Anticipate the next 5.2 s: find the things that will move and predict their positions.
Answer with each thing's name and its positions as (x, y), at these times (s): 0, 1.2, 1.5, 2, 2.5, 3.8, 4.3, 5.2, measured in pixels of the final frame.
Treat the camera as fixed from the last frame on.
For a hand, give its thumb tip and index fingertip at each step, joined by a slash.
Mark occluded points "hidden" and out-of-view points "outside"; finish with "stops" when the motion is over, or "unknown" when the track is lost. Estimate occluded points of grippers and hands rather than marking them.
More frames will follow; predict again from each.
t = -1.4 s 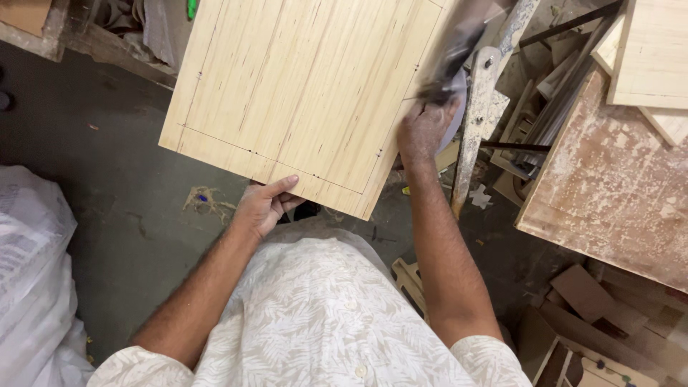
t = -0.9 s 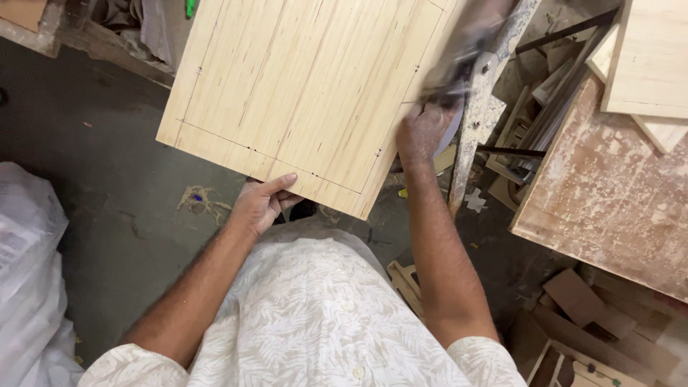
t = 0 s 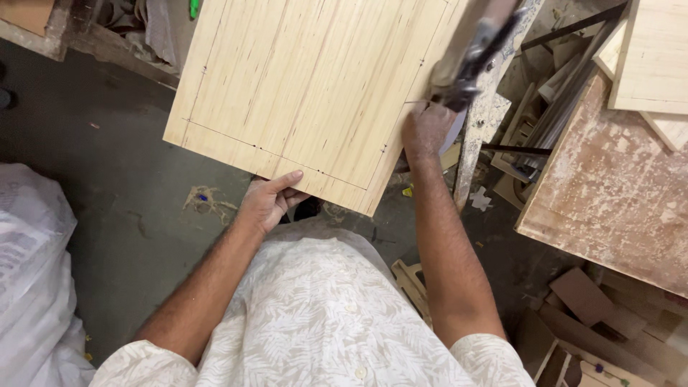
left hand: (296, 174)/(297, 163) (299, 172)/(297, 156) (300, 170)/(296, 154) (301, 170)/(298, 154) (302, 169)/(299, 157) (302, 164)/(304, 153) (303, 164)/(306, 157) (304, 160)/(306, 152)
right hand: (421, 104)/(440, 96) (425, 112)/(433, 97) (433, 101)/(460, 79) (432, 103)/(457, 83) (431, 101)/(456, 82) (429, 100)/(454, 82) (432, 90)/(461, 72) (443, 78)/(479, 60)

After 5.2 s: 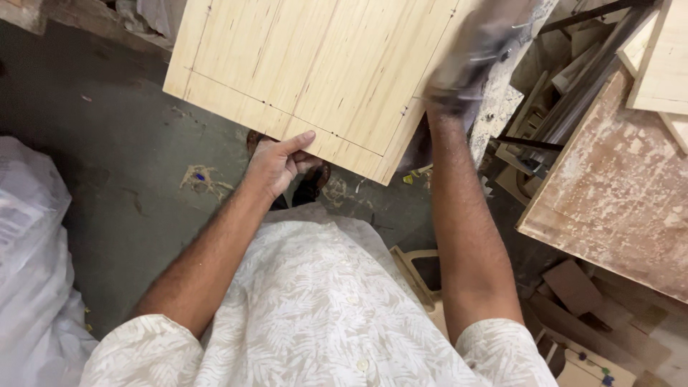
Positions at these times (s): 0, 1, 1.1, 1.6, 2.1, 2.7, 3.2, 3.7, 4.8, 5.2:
squarish marked plywood board: (335, 41) (335, 38) (336, 38) (336, 35) outside outside outside outside outside outside
wooden machine lever handle: (478, 144) (478, 144) (478, 144) (478, 144) (478, 144) (438, 159) (440, 159) (439, 131) stops
scroll saw arm with black blade clamp: (473, 65) (473, 65) (473, 65) (473, 65) (473, 65) (473, 65) (473, 65) (473, 65) outside outside
left hand: (308, 135)/(310, 127) (306, 129)/(307, 122) (306, 129)/(308, 123) (304, 125)/(305, 118) outside outside outside (311, 22)/outside (294, 22)/outside (299, 17)/outside
right hand: (458, 48)/(498, 28) (459, 47)/(502, 27) (459, 46)/(503, 26) (454, 50)/(498, 30) (424, 40)/(470, 12) (438, 184)/(420, 172) (455, 184)/(432, 183) (491, 126)/(477, 128) outside outside

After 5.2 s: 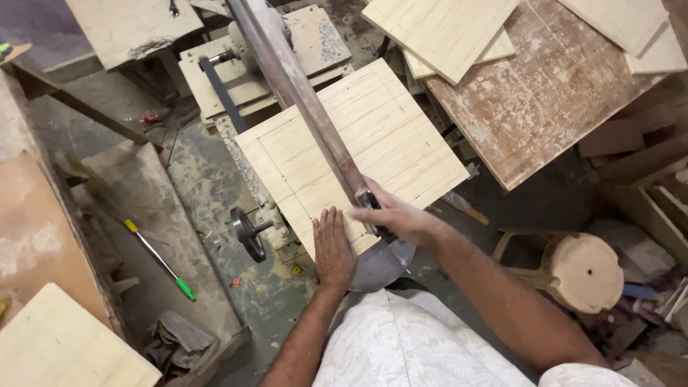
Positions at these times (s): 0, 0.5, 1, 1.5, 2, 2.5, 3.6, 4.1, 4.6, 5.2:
squarish marked plywood board: (350, 159) (355, 161) (346, 147) (342, 151) (339, 154) (351, 140) (466, 63) (394, 70) hidden hidden
rectangular marked plywood board: (65, 349) (65, 349) (65, 349) (65, 349) (65, 349) (65, 349) (65, 349) (65, 349) outside outside
scroll saw arm with black blade clamp: (368, 202) (362, 192) (356, 187) (344, 185) (383, 144) stops
left hand: (343, 236)/(337, 209) (347, 241)/(342, 214) (358, 240)/(352, 215) (365, 239)/(358, 216) (355, 236)/(352, 214) (314, 230)/(301, 221) (273, 272)/(287, 266) (163, 317)/(171, 324) (138, 322)/(143, 321) (134, 354)/(123, 346)
right hand: (357, 202)/(362, 180) (352, 197)/(357, 173) (356, 183)/(354, 158) (353, 213)/(344, 208) (331, 214)/(373, 150) (428, 141)/(447, 156) (464, 113)/(472, 113) (368, 195)/(372, 172) (313, 232)/(315, 201) (300, 238)/(298, 204)

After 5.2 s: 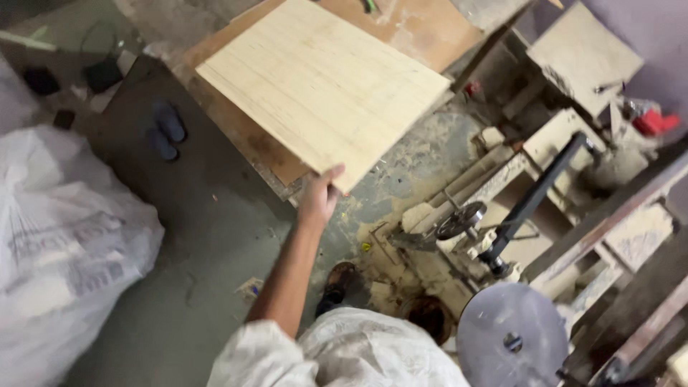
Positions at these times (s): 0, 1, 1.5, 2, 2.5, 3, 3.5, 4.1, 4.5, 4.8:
rectangular marked plywood board: (323, 88) (459, 196) (537, 199) (532, 288) outside outside outside (528, 362) (521, 357) (502, 348)
left hand: (339, 170)/(333, 153) (412, 186)/(397, 167) (387, 183)/(364, 157) (404, 239)/(404, 224) (501, 331)/(497, 318) (495, 344)/(493, 333) (481, 332)/(480, 325) (481, 329)/(482, 326) (477, 325)/(479, 324) (460, 317)/(463, 318)
right hand: (561, 345)/(561, 321) (417, 315)/(409, 272) (462, 292)/(469, 270) (503, 377)/(485, 350) outside outside outside outside outside outside

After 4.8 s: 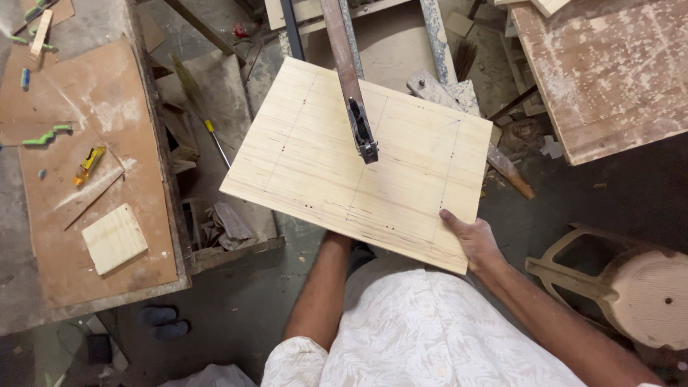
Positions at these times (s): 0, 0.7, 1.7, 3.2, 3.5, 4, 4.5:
rectangular marked plywood board: (363, 163) (378, 165) (371, 160) (371, 160) (372, 160) (402, 147) (391, 148)
wooden machine lever handle: (507, 171) (507, 171) (507, 171) (507, 171) (520, 171) (540, 171) hidden
scroll saw arm with black blade clamp: (360, 127) (360, 127) (360, 127) (395, 134) (396, 104) stops
left hand: (329, 186)/(337, 180) (375, 169)/(363, 150) (379, 163)/(383, 158) (384, 162)/(387, 156) (393, 169)/(383, 151) (415, 184)/(377, 147) (420, 185)/(370, 154)
right hand: (443, 213)/(439, 216) (440, 223)/(446, 220) (371, 79)/(392, 56) (442, 138)/(403, 125) (367, 52)/(381, 11) (534, 179)/(554, 173) (524, 136)/(527, 123)

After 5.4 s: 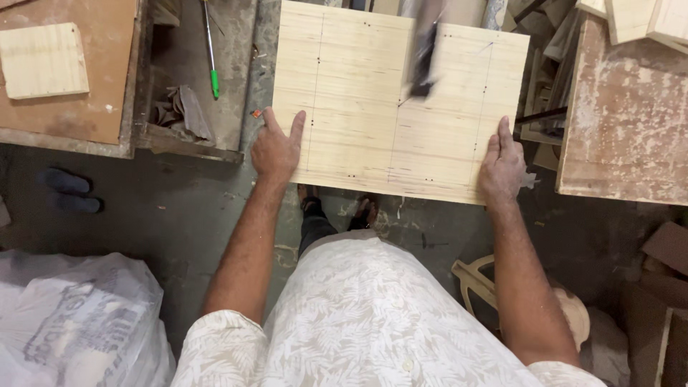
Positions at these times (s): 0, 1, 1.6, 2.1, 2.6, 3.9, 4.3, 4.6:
left hand: (303, 116)/(267, 109) (303, 112)/(266, 108) (306, 113)/(269, 112) (305, 113)/(277, 122) (304, 114)/(274, 121) (305, 117)/(275, 126) (305, 115)/(278, 126) (307, 112)/(281, 124)
right hand: (493, 138)/(505, 117) (497, 136)/(507, 117) (503, 132)/(510, 113) (499, 133)/(507, 115) (499, 131)/(505, 113) (504, 123)/(509, 105) stops

